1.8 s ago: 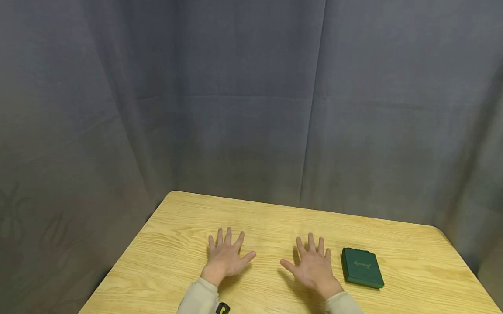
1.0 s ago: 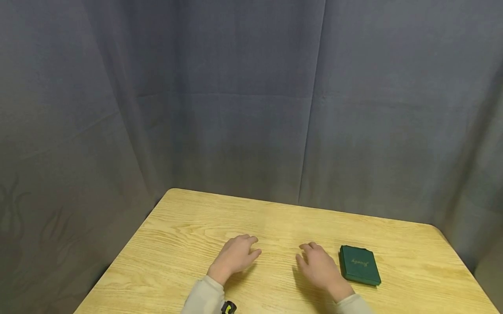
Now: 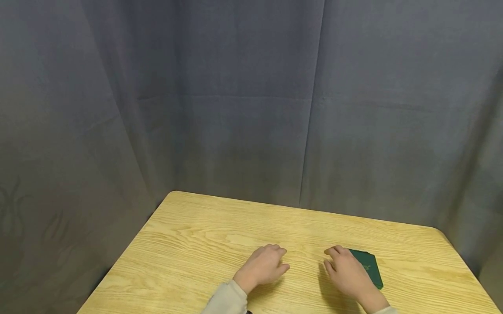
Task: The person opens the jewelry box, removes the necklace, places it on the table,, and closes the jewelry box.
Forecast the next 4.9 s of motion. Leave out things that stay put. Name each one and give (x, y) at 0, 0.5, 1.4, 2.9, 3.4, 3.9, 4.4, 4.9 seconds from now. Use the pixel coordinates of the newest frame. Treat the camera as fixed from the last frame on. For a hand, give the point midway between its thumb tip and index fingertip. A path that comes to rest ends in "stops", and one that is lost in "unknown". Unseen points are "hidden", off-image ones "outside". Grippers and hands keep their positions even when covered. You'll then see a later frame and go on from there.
green jewelry box lid with gold lettering: (368, 266) (368, 266) (368, 266) (360, 266) (357, 269) (352, 270) (344, 269) (336, 270)
green jewelry box base with black lining: (370, 271) (370, 271) (370, 271) (361, 272) (358, 274) (352, 274) (345, 274) (336, 274)
left hand: (286, 254) (300, 261) (333, 267) (350, 276) (349, 274) (343, 273) (335, 272) (328, 270)
right hand: (320, 252) (336, 255) (357, 255) (361, 255) (358, 258) (353, 258) (346, 257) (338, 256)

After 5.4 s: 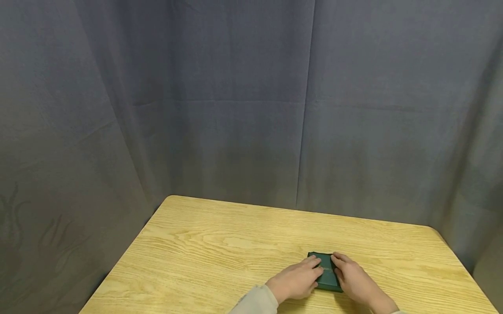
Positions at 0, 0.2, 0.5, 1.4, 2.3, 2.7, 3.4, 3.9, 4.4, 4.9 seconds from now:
green jewelry box lid with gold lettering: (326, 270) (324, 270) (320, 269) (308, 267) (296, 267) (293, 266) stops
green jewelry box base with black lining: (326, 275) (324, 275) (320, 274) (308, 271) (296, 271) (292, 270) stops
left hand: (319, 272) (317, 271) (313, 271) (302, 269) (291, 268) (287, 267) (286, 267) (282, 258) stops
right hand: (329, 258) (326, 257) (323, 257) (311, 255) (301, 253) (297, 252) (295, 252) (292, 253) (291, 258) (292, 262)

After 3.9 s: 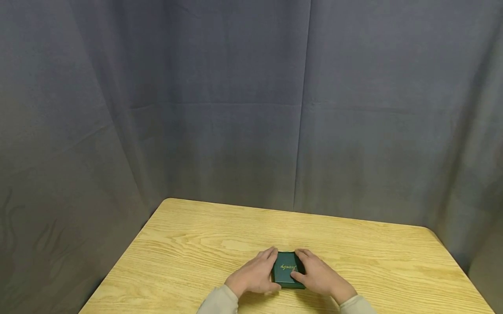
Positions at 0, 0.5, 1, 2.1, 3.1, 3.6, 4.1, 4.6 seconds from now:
green jewelry box lid with gold lettering: (287, 268) (287, 268) (288, 269) (287, 270) (287, 265) (286, 261) (288, 260) (289, 257)
green jewelry box base with black lining: (287, 272) (287, 272) (288, 274) (287, 275) (287, 270) (286, 266) (288, 265) (289, 262)
left hand: (280, 260) (279, 262) (279, 263) (279, 264) (277, 259) (276, 255) (278, 252) (279, 248)
right hand: (290, 254) (289, 260) (290, 264) (289, 267) (289, 260) (288, 255) (290, 255) (291, 251)

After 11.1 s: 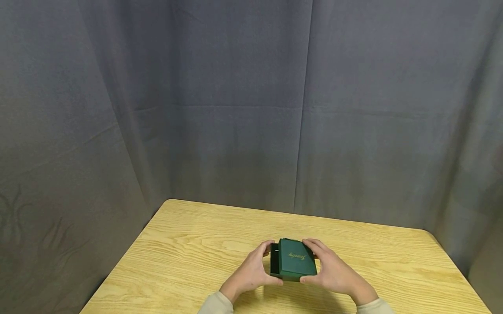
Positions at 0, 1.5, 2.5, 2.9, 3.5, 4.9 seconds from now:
green jewelry box lid with gold lettering: (297, 256) (310, 261) (326, 262) (334, 266) (340, 270) (354, 278)
left hand: (279, 252) (277, 253) (275, 252) (275, 252) (274, 252) (269, 258)
right hand: (297, 251) (311, 255) (325, 256) (332, 261) (339, 266) (353, 273)

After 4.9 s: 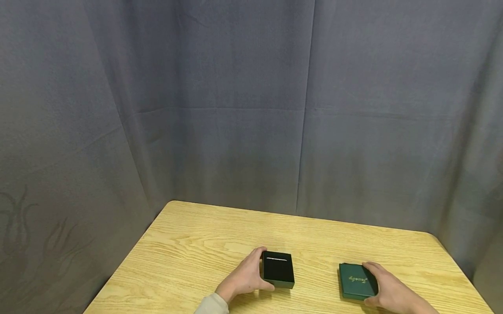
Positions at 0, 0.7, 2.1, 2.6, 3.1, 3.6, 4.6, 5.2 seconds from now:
right hand: (355, 276) (360, 278) (363, 280) (357, 278) (339, 267) (325, 266) (293, 263) (281, 264)

